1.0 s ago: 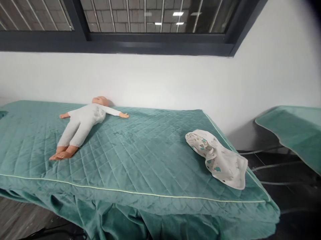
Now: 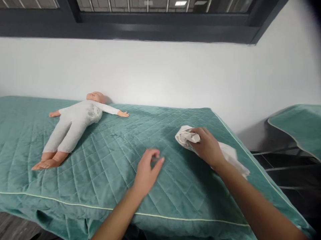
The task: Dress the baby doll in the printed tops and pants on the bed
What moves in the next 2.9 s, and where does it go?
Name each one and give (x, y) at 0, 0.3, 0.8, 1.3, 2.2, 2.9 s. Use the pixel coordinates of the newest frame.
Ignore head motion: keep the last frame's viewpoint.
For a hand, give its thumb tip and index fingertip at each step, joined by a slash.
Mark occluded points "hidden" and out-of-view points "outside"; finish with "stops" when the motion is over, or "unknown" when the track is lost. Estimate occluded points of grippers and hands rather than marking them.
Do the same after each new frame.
white printed baby top: (187, 137) (146, 128) (147, 134) (145, 139) (147, 138) (155, 139)
white printed baby pants: (228, 155) (165, 152) (164, 153) (175, 140) (167, 156) (245, 154)
left hand: (162, 161)/(161, 157) (146, 133)/(142, 126) (139, 132)/(139, 129) (132, 130)/(137, 132) (134, 129)/(138, 127) (138, 130)/(141, 129)
right hand: (191, 139)/(190, 133) (149, 132)/(154, 125) (152, 135)/(155, 134) (181, 124)/(183, 124) (159, 170)/(159, 153) (262, 149)/(275, 138)

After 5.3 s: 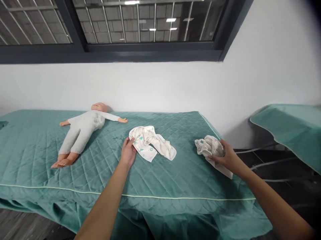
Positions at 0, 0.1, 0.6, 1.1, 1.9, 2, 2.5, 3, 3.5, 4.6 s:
white printed baby top: (149, 140) (149, 140) (145, 139) (137, 138) (142, 137) (144, 135) (157, 136) (156, 150) (152, 156) (153, 146)
left hand: (134, 137)/(133, 136) (135, 137)/(133, 136) (127, 139)/(131, 138) (123, 136)/(130, 134) (132, 132)/(132, 130) (137, 132)/(135, 126) (121, 115)/(123, 114) (127, 128)/(124, 124) (147, 142)/(142, 133) unknown

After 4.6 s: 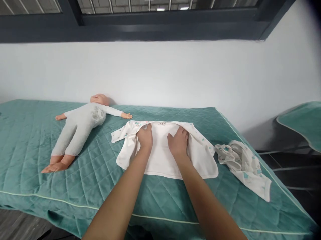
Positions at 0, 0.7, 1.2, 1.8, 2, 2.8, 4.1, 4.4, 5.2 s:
white printed baby top: (162, 150) (162, 140) (162, 140) (163, 142) (162, 142) (162, 143) (165, 140) (166, 140) (171, 140)
right hand: (171, 134)/(180, 125) (172, 127)/(178, 120) (170, 126)/(175, 122) (171, 127)/(171, 123) (169, 126)/(169, 120) (163, 129)/(165, 124) (147, 124)/(147, 120) (150, 124)/(149, 120) (155, 122)/(156, 119)

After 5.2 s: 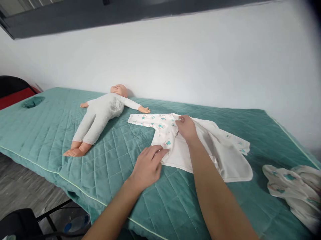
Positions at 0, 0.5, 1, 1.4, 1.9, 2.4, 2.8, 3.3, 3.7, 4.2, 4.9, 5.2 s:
white printed baby top: (196, 147) (197, 148) (192, 146) (189, 148) (190, 148) (195, 149) (191, 148) (192, 148) (191, 148) (185, 143) (178, 144) (177, 146)
left hand: (157, 159)/(168, 151) (158, 149)/(159, 149) (152, 148)/(156, 143) (153, 147)/(156, 144) (152, 147)/(154, 141) (152, 147)/(154, 143) (151, 146)/(153, 143) (152, 147)/(154, 144) stops
right hand: (177, 121)/(178, 117) (173, 115)/(172, 115) (158, 124)/(156, 119) (193, 127)/(190, 121) (212, 134)/(217, 134) (233, 130)/(231, 131) (232, 141)/(241, 141) (251, 141)/(254, 134) (198, 140)/(194, 129) (185, 135)/(195, 127) (185, 136)/(188, 129) (168, 134)/(165, 127)

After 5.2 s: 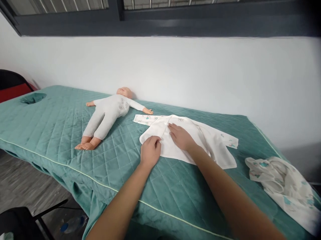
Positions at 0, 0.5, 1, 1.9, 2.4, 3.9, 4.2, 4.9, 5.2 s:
baby doll with white cloth body: (111, 107) (111, 107) (111, 107) (111, 107) (111, 107) (129, 100) (185, 118) (196, 131) (195, 131)
white printed baby top: (181, 141) (183, 138) (186, 140) (183, 140) (181, 140) (167, 130) (167, 130) (173, 145) (170, 147)
left hand: (156, 142)/(161, 140) (156, 141)/(161, 140) (156, 142)/(161, 140) (154, 142)/(159, 140) (154, 141)/(158, 139) (118, 100)/(126, 109) (176, 120)/(178, 122) (172, 130)/(174, 130) (164, 128)/(164, 125)
right hand: (170, 133)/(167, 127) (162, 131)/(165, 118) (161, 127)/(161, 125) (175, 128)/(178, 121) (185, 132)/(191, 127) unknown

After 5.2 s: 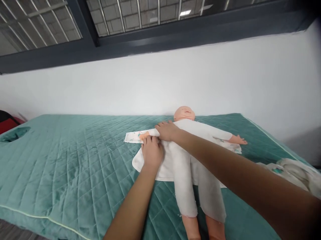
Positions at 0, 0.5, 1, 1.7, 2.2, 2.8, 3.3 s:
white printed baby top: (168, 163) (168, 161) (168, 161) (168, 162) (167, 159) (166, 159) (208, 168)
left hand: (158, 143)/(158, 140) (145, 135)/(145, 135) (140, 135)/(141, 136) (155, 137)/(156, 138) (154, 139)/(150, 140) (154, 139)/(154, 140) (155, 133)/(156, 136)
right hand: (158, 135)/(157, 130) (158, 134)/(160, 130) (157, 136)/(162, 133) (158, 134)/(162, 131) (212, 129)/(218, 125) (212, 131)/(209, 128) (195, 138)/(192, 129)

